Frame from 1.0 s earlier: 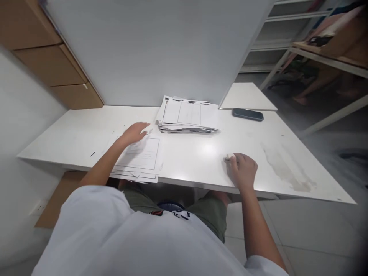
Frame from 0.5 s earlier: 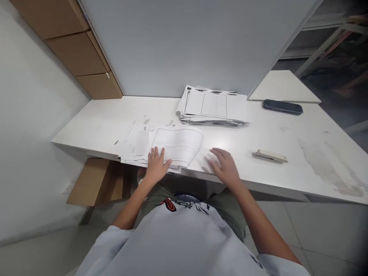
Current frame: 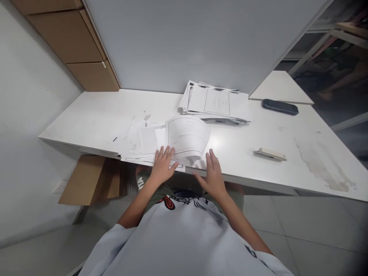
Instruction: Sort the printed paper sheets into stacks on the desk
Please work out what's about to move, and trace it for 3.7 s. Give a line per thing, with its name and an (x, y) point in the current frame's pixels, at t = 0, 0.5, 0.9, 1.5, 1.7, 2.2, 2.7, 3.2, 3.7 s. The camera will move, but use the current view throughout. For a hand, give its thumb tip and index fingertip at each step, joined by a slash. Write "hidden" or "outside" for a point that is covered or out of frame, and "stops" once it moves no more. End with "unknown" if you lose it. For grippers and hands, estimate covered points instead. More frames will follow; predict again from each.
printed sheet with bordered text: (187, 138) (203, 145) (217, 150) (221, 151) (221, 151) hidden hidden hidden hidden
printed sheet with diagrams: hidden hidden (170, 144) (151, 119) (173, 101) (218, 152) (220, 146) stops
left hand: (177, 162)/(173, 149) (178, 162)/(182, 146) (173, 157)/(180, 152) (132, 134)/(135, 128) (153, 114)/(153, 110) (202, 134)/(204, 133) (235, 173)/(234, 158) (241, 173)/(245, 161) (236, 171)/(245, 162)
right hand: (196, 170)/(208, 152) (227, 159)/(223, 148) (215, 171)/(215, 160) (224, 175)/(218, 166) (223, 173)/(218, 164) (234, 176)/(241, 167) (245, 178)/(243, 167) (255, 179)/(257, 168) (265, 158)/(274, 146)

